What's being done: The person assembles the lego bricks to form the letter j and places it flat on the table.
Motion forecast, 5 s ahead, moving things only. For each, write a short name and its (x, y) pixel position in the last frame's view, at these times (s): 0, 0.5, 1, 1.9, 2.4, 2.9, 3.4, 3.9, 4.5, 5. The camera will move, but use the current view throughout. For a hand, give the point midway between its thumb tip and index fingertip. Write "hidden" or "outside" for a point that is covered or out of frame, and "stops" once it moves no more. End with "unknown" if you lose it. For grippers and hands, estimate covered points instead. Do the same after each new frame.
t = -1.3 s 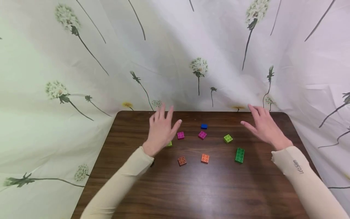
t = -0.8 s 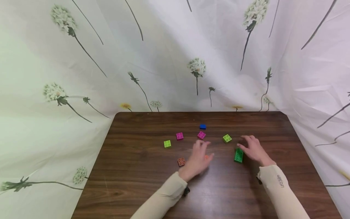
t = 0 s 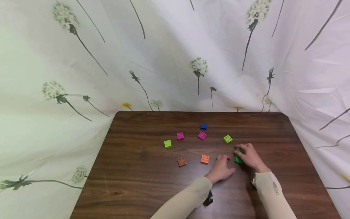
dark green 2x4 lego brick: (240, 156) (238, 158) (234, 162) (220, 172) (210, 171) (206, 167) (201, 163) stops
orange 2x2 lego brick: (205, 159) (205, 159) (205, 159) (205, 159) (200, 157) (199, 155) (199, 153) stops
brown 2x2 lego brick: (182, 162) (182, 162) (182, 162) (182, 162) (182, 162) (179, 161) (176, 160) stops
left hand: (225, 164) (227, 166) (226, 167) (212, 174) (201, 173) (196, 169) (190, 165) (190, 162) stops
right hand: (228, 149) (227, 152) (225, 157) (214, 166) (205, 168) (200, 167) (197, 165) (197, 162) (197, 160) (194, 153)

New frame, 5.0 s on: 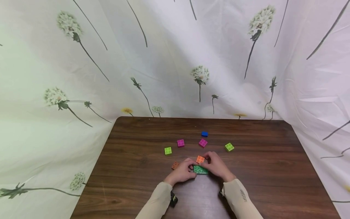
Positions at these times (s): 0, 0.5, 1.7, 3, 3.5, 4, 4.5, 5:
orange 2x2 lego brick: (201, 159) (201, 159) (206, 158) (208, 164) stops
right hand: (195, 160) (195, 160) (199, 159) (199, 164) (198, 168) stops

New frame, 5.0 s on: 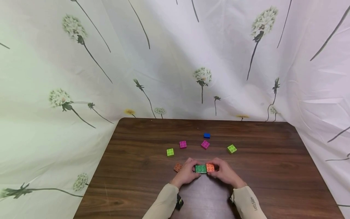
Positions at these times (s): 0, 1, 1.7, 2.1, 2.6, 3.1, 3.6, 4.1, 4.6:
left hand: (194, 170) (195, 169) (191, 167) (178, 167) (175, 170) (172, 171) (173, 171) (174, 169) (176, 166)

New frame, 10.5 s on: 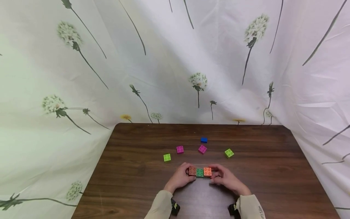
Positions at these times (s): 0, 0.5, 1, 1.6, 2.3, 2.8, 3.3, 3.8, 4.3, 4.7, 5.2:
lime green 2x2 lego brick: (229, 153) (229, 153) (228, 152) (228, 155) (226, 157) (226, 157) (227, 158) (226, 160) (215, 165) (210, 168) (208, 169)
right hand: (203, 173) (221, 158) (220, 153) (221, 155) (219, 158) (219, 158) (219, 159) (217, 162) (207, 166) (201, 168) (200, 170)

